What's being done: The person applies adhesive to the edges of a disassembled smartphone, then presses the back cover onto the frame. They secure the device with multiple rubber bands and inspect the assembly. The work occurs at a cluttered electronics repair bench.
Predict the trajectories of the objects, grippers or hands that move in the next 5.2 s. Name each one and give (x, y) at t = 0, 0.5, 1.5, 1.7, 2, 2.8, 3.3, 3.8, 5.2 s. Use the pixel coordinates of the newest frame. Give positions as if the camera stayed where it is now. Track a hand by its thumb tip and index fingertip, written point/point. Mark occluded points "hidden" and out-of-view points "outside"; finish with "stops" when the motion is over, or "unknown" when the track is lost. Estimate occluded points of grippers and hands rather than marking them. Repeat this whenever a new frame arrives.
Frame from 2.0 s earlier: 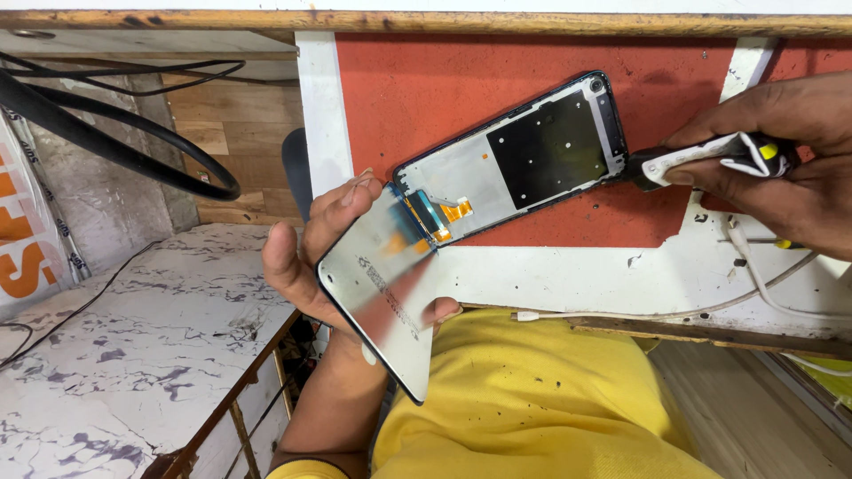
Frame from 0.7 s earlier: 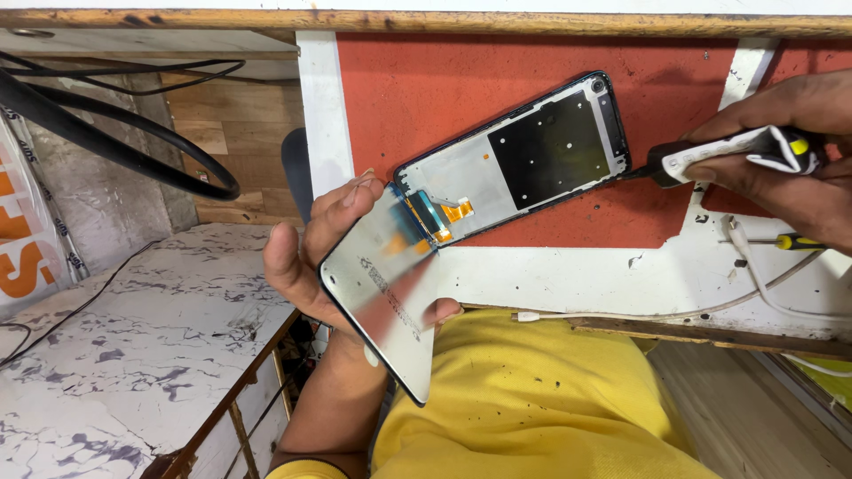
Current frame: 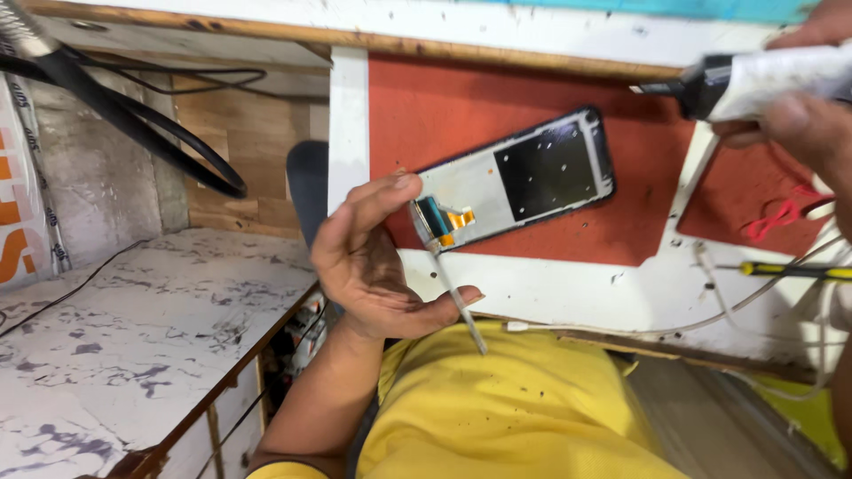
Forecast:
smartphone body with blue frame: (514, 181) (514, 181) (516, 163) (505, 174) (500, 182) (490, 191) (504, 190) stops
black CROWN display panel: (447, 277) (521, 201) (518, 203) (512, 206) (510, 207) (498, 205) (515, 208) stops
crumpled adhesive tube with black nozzle: (772, 82) outside outside outside outside (226, 271) (304, 262) (342, 255) (347, 258)
left hand: (472, 290)/(347, 201) (522, 241)/(476, 152) (507, 239)/(502, 143) (487, 109)/(455, 43) outside (254, 249)/(242, 194) (345, 245)/(318, 223) (366, 237)/(348, 221) (366, 241)/(352, 223)
right hand: (709, 120)/(706, 114) (579, 206)/(602, 13) (531, 245)/(521, 151) (545, 245)/(519, 156) (550, 251)/(522, 164) (544, 239)/(525, 157) (565, 243)/(550, 160) stops

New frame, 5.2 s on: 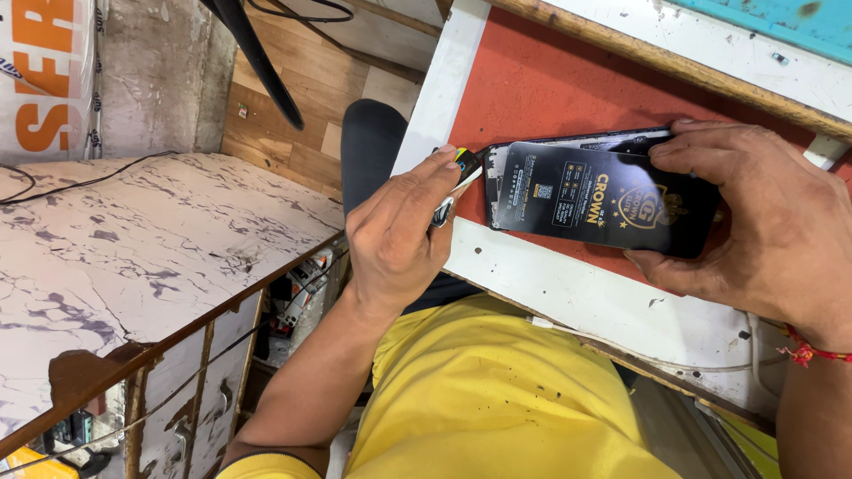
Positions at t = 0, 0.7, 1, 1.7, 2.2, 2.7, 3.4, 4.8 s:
crumpled adhesive tube with black nozzle: (451, 186) (451, 188) (451, 190) (454, 193) (455, 196) (455, 198) (456, 203) (459, 211)
left hand: (448, 189)/(451, 163) (444, 193)/(451, 167) (446, 192)/(453, 169) (445, 200)/(453, 175) (447, 202)/(453, 176) (445, 205)/(455, 178) (444, 211)/(455, 185) (451, 221)/(460, 195)

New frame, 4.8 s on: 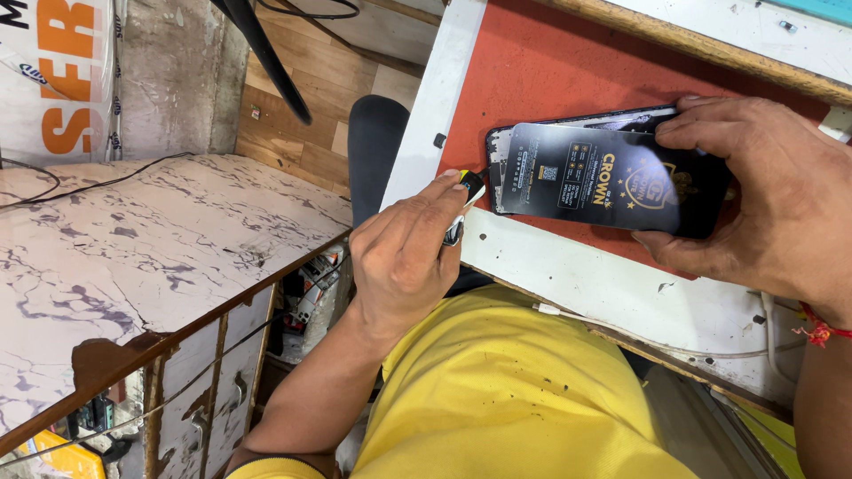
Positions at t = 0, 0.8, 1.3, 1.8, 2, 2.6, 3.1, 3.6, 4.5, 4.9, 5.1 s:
crumpled adhesive tube with black nozzle: (458, 202) (459, 211) (459, 216) (459, 219) (458, 221) (457, 228) (456, 234) (459, 239) (463, 248) stops
left hand: (451, 213)/(458, 186) (452, 221)/(459, 195) (452, 225)/(458, 199) (455, 231)/(459, 202) (456, 232)/(457, 205) (455, 238)/(456, 212) (452, 243)/(456, 217) (452, 249)/(457, 223) (452, 256)/(462, 229) (454, 257)/(467, 232) (460, 256)/(469, 232)

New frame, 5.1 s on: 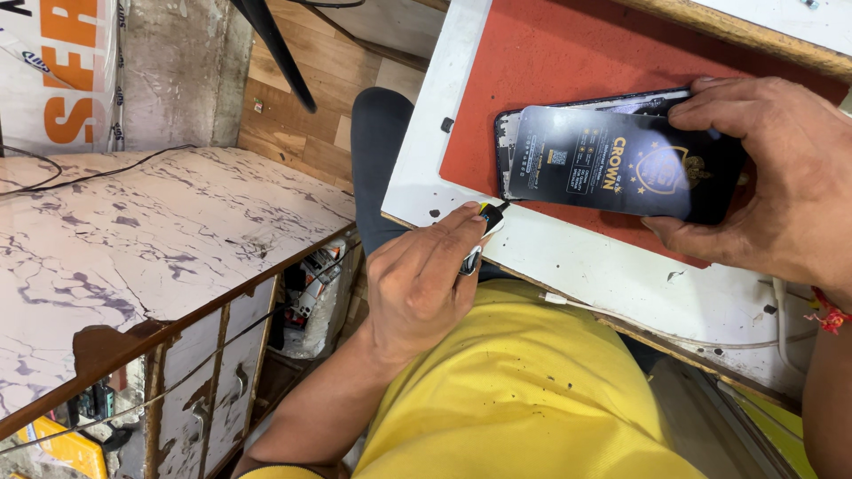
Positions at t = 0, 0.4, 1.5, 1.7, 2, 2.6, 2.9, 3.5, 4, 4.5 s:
crumpled adhesive tube with black nozzle: (475, 234) (482, 237) (410, 148) (466, 111) (416, 214) (457, 214) (454, 213) (450, 213) (425, 194) hidden
left hand: (466, 241)/(475, 216) (468, 243)/(481, 218) (435, 131)/(408, 103) (473, 122)/(452, 89) (442, 215)/(429, 189) (474, 216)/(461, 194) (469, 214)/(459, 193) (467, 216)/(455, 193) (455, 187)/(430, 164) outside

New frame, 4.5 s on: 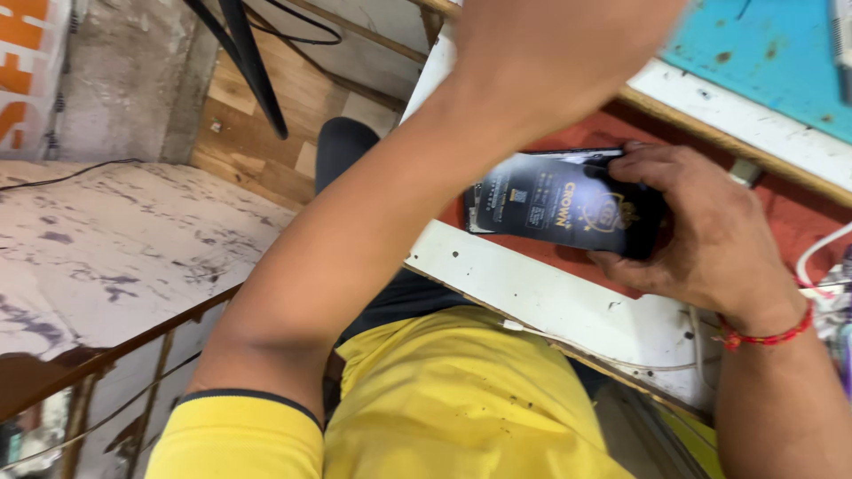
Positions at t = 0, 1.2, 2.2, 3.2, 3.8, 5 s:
smartphone body with blue frame: (562, 194) (566, 199) (564, 195) (567, 196) (555, 195) (538, 205)
black CROWN display panel: (572, 202) (579, 207) (577, 207) (581, 208) (565, 202) (542, 211)
left hand: (636, 10)/(618, 18) (441, 215)/(465, 175) (460, 264)/(482, 235) (446, 222)/(470, 165) (438, 209)/(416, 168) (462, 265)/(423, 207)
right hand: (600, 247)/(624, 167) (604, 254)/(633, 171) (600, 258)/(630, 171) (611, 256)/(638, 175) (600, 239)/(609, 169) (564, 257)/(578, 206)

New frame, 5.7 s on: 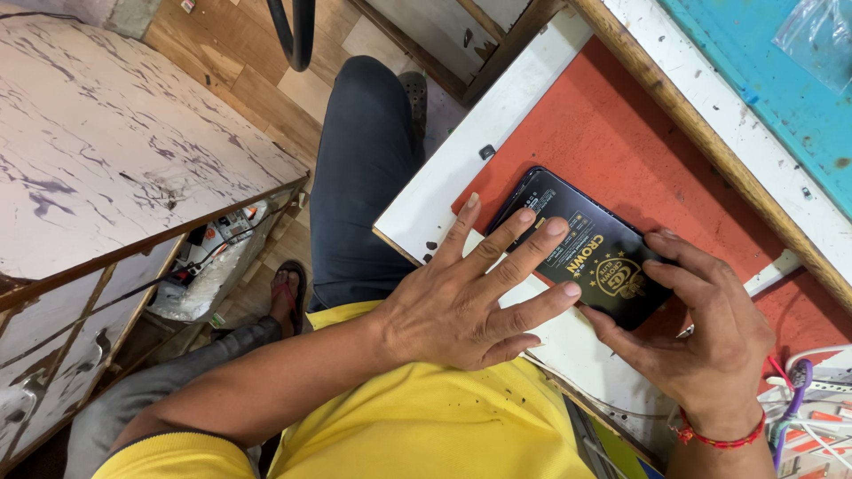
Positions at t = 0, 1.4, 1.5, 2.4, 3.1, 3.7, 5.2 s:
smartphone body with blue frame: (580, 245) (587, 239) (587, 240) (592, 243) (590, 248) (622, 284) (648, 333)
black CROWN display panel: (582, 250) (587, 242) (587, 243) (591, 246) (589, 252) (623, 298) (656, 325)
left hand: (544, 346)/(578, 290) (542, 319)/(574, 260) (543, 318)/(575, 259) (550, 321)/(556, 262) (548, 311)/(545, 284) (639, 337)/(656, 288) (624, 335)/(676, 316)
right hand: (593, 306)/(657, 266) (586, 308)/(659, 251) (588, 320)/(656, 263) (583, 350)/(616, 306) (601, 287)/(630, 214) (615, 308)/(633, 292) (648, 349)/(686, 331)

